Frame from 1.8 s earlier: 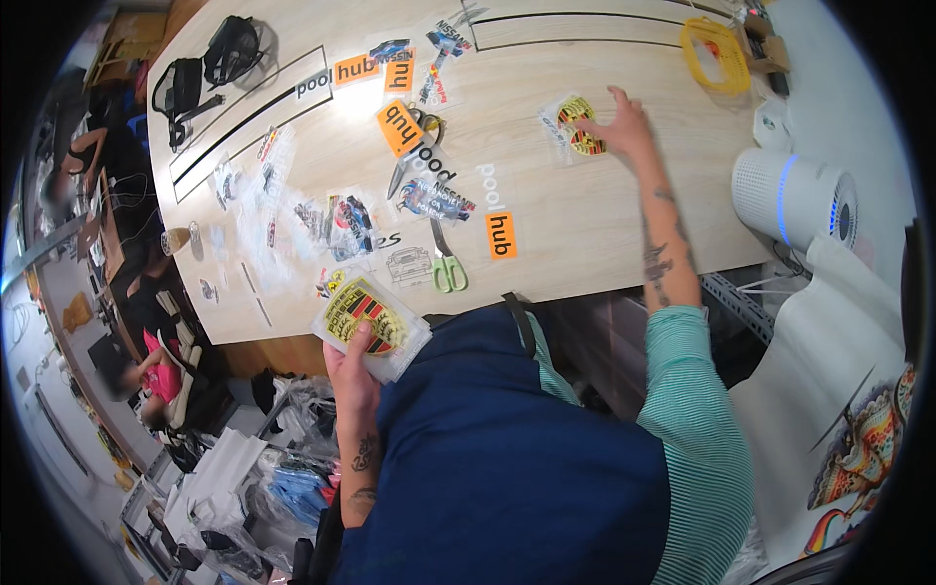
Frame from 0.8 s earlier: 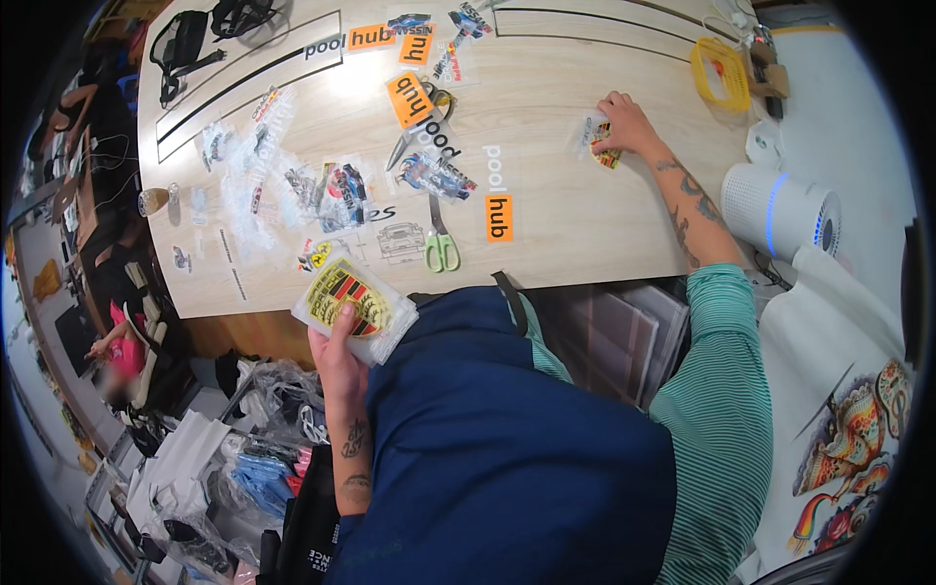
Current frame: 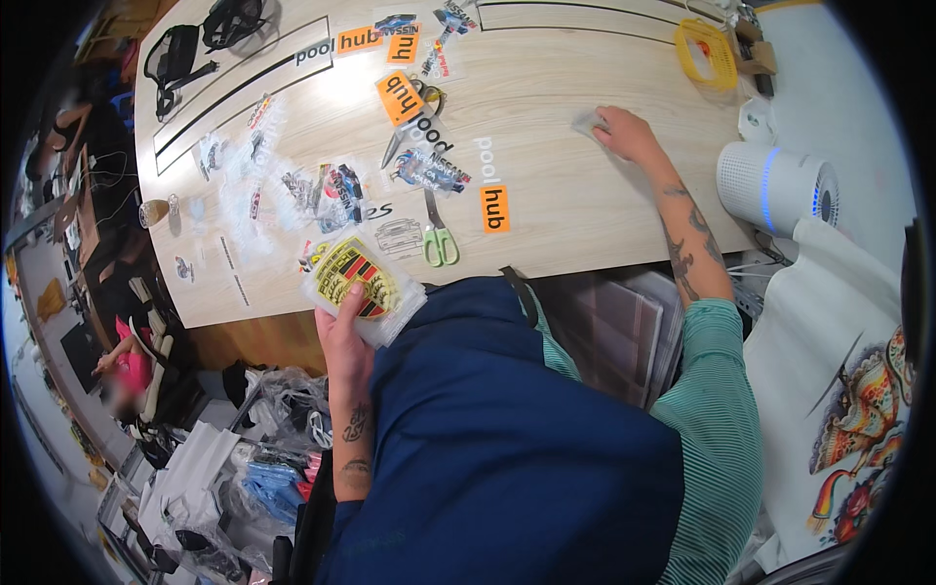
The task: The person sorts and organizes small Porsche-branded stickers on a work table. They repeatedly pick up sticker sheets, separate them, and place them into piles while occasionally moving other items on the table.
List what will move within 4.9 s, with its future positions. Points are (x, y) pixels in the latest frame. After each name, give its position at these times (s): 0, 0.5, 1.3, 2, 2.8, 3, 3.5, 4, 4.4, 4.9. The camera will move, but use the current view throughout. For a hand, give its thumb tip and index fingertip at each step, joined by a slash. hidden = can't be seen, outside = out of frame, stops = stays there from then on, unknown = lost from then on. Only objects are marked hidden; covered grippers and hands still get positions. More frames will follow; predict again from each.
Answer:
large stack of Porsche crest stickers: (363, 288) (351, 300) (348, 301) (326, 278) (268, 329) (264, 320) (257, 322) (245, 319) (243, 321) (256, 331)
small bunch of Porsche GT3RS stickers: (591, 126) (582, 127) (536, 144) (348, 268) (283, 302) (273, 296) (283, 260) (292, 239) (313, 217) (289, 272)
left hand: (353, 285)/(347, 265) (343, 299)/(337, 277) (342, 298)/(310, 267) (305, 273)/(317, 257) (249, 308)/(271, 288) (244, 300)/(267, 286) (228, 305)/(256, 295) (221, 318)/(243, 294) (214, 320)/(237, 297) (232, 322)/(251, 302)
right hand: (599, 129)/(604, 123) (592, 136)/(597, 129) (535, 142)/(531, 122) (362, 268)/(357, 252) (291, 302)/(293, 284) (276, 302)/(278, 280) (282, 271)/(276, 237) (298, 269)/(288, 232) (318, 252)/(304, 222) (282, 291)/(284, 260)

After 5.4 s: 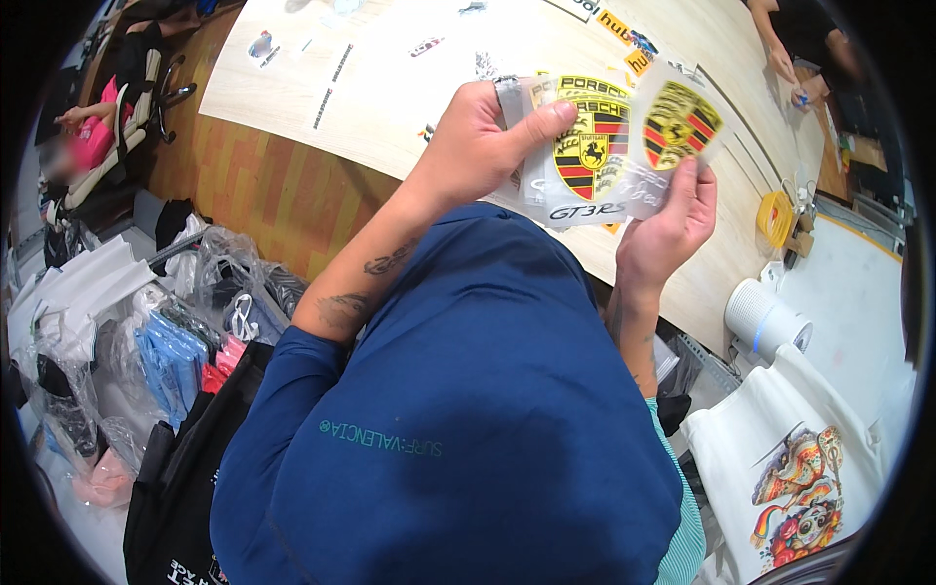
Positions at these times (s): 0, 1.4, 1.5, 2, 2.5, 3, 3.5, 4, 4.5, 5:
large stack of Porsche crest stickers: (576, 146) (595, 170) (598, 179) (622, 198) (615, 170) (607, 162) (590, 177) (603, 178) (597, 176) (606, 167)
small bunch of Porsche GT3RS stickers: (674, 135) (657, 216) (657, 216) hidden hidden hidden hidden hidden hidden hidden
bunch of black-lettered GT3RS stickers: hidden hidden hidden (644, 208) (674, 184) (679, 183) (649, 174) (663, 193) (645, 184) (695, 194)
left hand: (573, 115)/(578, 115) (580, 120)/(588, 123) (594, 135)/(597, 136) (637, 152)/(638, 156) (620, 127)/(623, 135) (603, 121)/(606, 132) (615, 151)/(611, 152) (616, 151)/(611, 149) (625, 145)/(617, 145) (612, 120)/(614, 131)
right hand: (690, 161)/(680, 146) (681, 231)/(673, 235) (706, 229)/(692, 219) (671, 195)/(658, 178) (711, 186)/(687, 163) (709, 183)/(681, 168) (692, 172)/(662, 161) (697, 188)/(676, 174) (682, 184)/(661, 168) (730, 201)/(712, 170)

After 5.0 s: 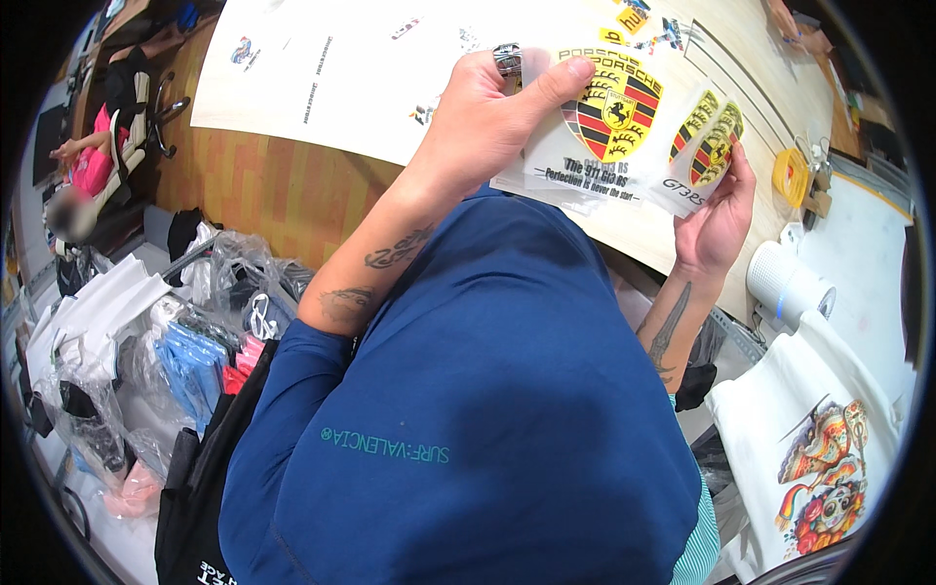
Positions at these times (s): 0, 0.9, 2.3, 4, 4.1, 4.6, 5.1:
large stack of Porsche crest stickers: (592, 124) (608, 133) (601, 162) (569, 167) (593, 176) (550, 157) (596, 172)
bunch of black-lettered GT3RS stickers: (702, 149) (709, 165) (661, 103) (660, 152) (697, 172) (662, 227) (658, 222)
left hand: (590, 71)/(598, 84) (596, 98)/(600, 93) (597, 110)/(611, 115) (595, 153)/(591, 147) (590, 154)/(586, 149) (548, 135)/(542, 135) (595, 151)/(587, 148)
right hand: (741, 155)/(718, 123) (738, 155)/(711, 124) (680, 131)/(649, 111) (668, 156)/(675, 131) (693, 176)/(704, 158) (662, 232)/(667, 229) (657, 228)/(660, 226)

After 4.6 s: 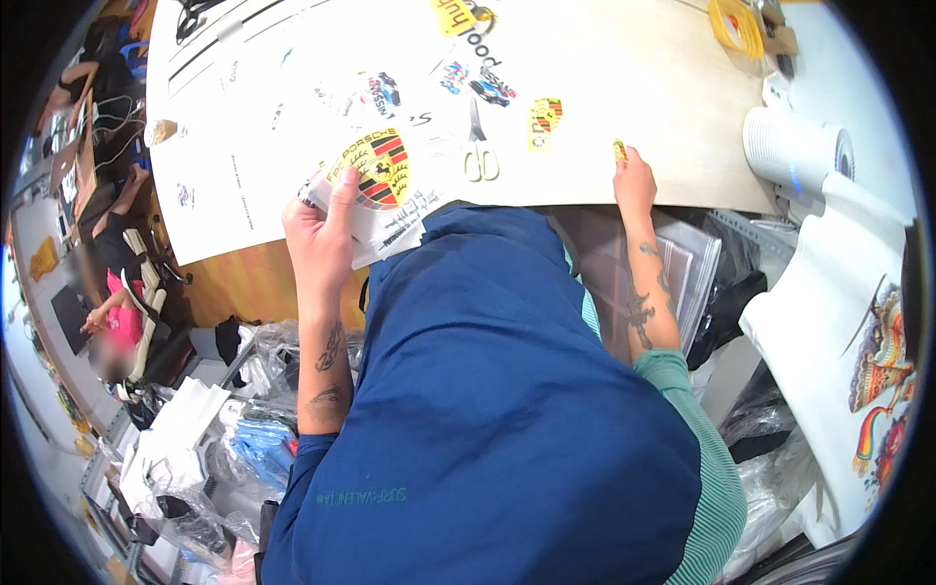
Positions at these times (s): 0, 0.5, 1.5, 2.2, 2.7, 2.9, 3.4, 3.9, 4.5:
large stack of Porsche crest stickers: (373, 184) (431, 164) (456, 123) (486, 130) (482, 141) (484, 142) (484, 143) (458, 162) (439, 176)
bunch of black-lettered GT3RS stickers: (620, 152) (613, 149) (574, 161) (521, 195) (518, 203) (518, 201) (517, 201) (645, 106) (646, 137)
left hand: (350, 171)/(359, 167) (406, 151)/(411, 147) (456, 107)/(444, 136) (483, 125)/(479, 135) (471, 142)/(470, 147) (474, 141)/(472, 150) (475, 141)/(475, 152) (426, 141)/(437, 129) (388, 159)/(407, 141)
right hand: (622, 158)/(628, 152) (615, 157)/(620, 152) (583, 172)/(588, 165) (526, 204)/(508, 192) (540, 213)/(511, 191) (537, 213)/(509, 192) (525, 208)/(510, 198) (638, 123)/(638, 115) (647, 144)/(653, 146)

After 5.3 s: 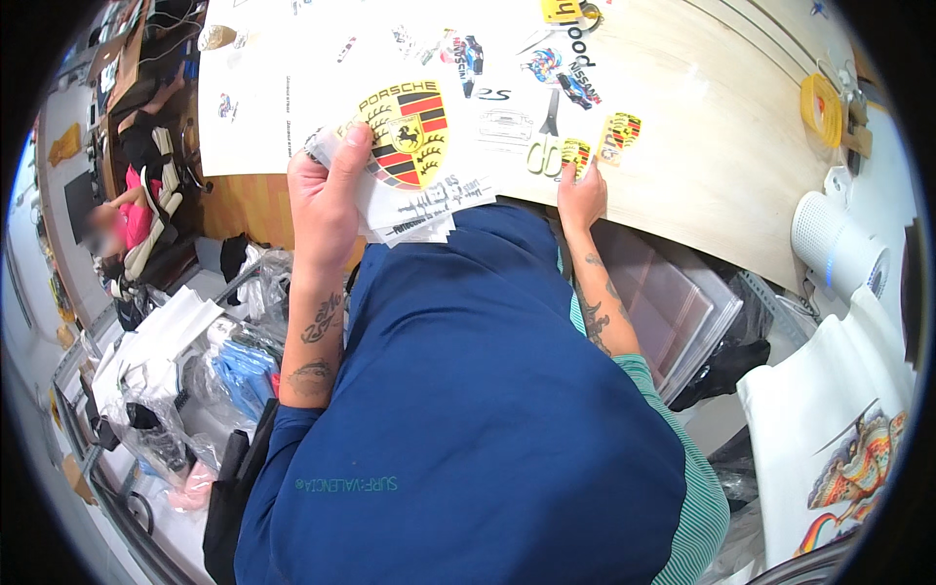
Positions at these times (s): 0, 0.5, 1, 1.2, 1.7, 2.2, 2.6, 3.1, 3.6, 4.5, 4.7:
large stack of Porsche crest stickers: (404, 152) (358, 149) (395, 151) (375, 151) (350, 129) (346, 139) (343, 139) (346, 135) (346, 119) (349, 131) (358, 142)
bunch of Porsche 911 slogan stickers: hidden hidden hidden (460, 108) (489, 76) (436, 99) (451, 90) (473, 85) (547, 48) (436, 85) (444, 81)
left hand: (354, 130)/(381, 123) (325, 128)/(354, 121) (363, 126)/(394, 113) (344, 117)/(383, 106) (314, 96)/(355, 86) (309, 88)/(361, 88) (294, 81)/(358, 89) (322, 90)/(364, 79) (305, 77)/(360, 72) (332, 86)/(381, 87) (338, 93)/(391, 97)
right hand: (573, 166)/(585, 164) (582, 155)/(619, 160) (411, 149)/(427, 108) (446, 122)/(466, 81) (481, 91)/(481, 74) (441, 90)/(436, 76) (461, 77)/(453, 61) (482, 83)/(477, 55) (556, 48)/(545, 23) (447, 70)/(445, 46) (462, 64)/(455, 50)

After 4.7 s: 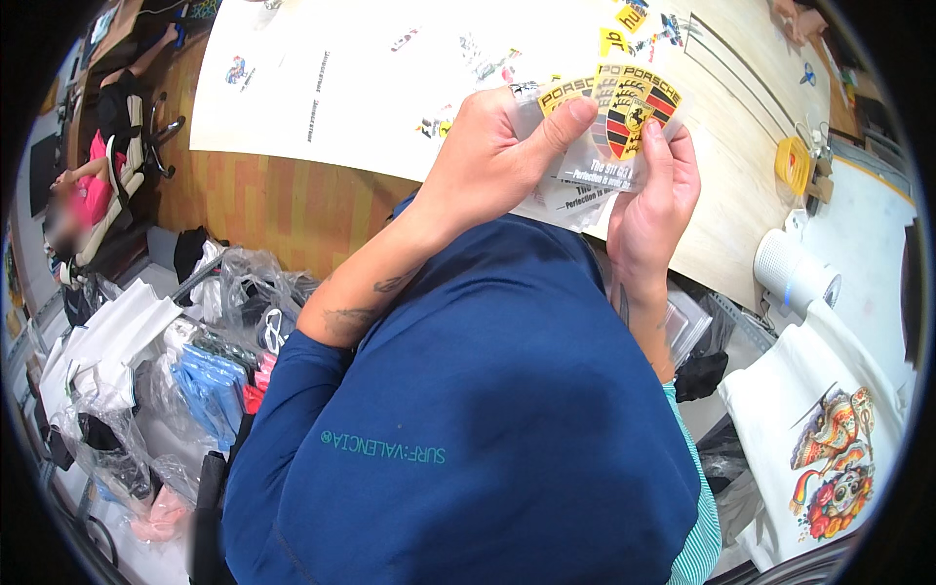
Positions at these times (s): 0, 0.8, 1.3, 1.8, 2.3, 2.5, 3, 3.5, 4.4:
large stack of Porsche crest stickers: (563, 149) (541, 172) (532, 168) (533, 166) (535, 164) (533, 160) (562, 57) (567, 62) (649, 161)
bunch of Porsche 911 slogan stickers: (632, 126) (603, 143) (607, 129) (608, 128) (604, 123) (604, 126) (594, 176) (581, 171) (681, 228)
left hand: (590, 104)/(592, 120) (588, 102)/(598, 122) (570, 87)/(574, 122) (551, 95)/(558, 132) (563, 107)/(549, 146) (563, 106)/(551, 143) (552, 135)/(570, 70) (580, 156)/(600, 97) (652, 167)/(667, 136)
right hand: (659, 124)/(646, 106) (625, 131)/(628, 108) (646, 128)/(633, 104) (638, 133)/(616, 105) (628, 136)/(644, 96) (632, 141)/(632, 107) (629, 167)/(598, 126) (597, 150)/(557, 128) (679, 230)/(682, 233)

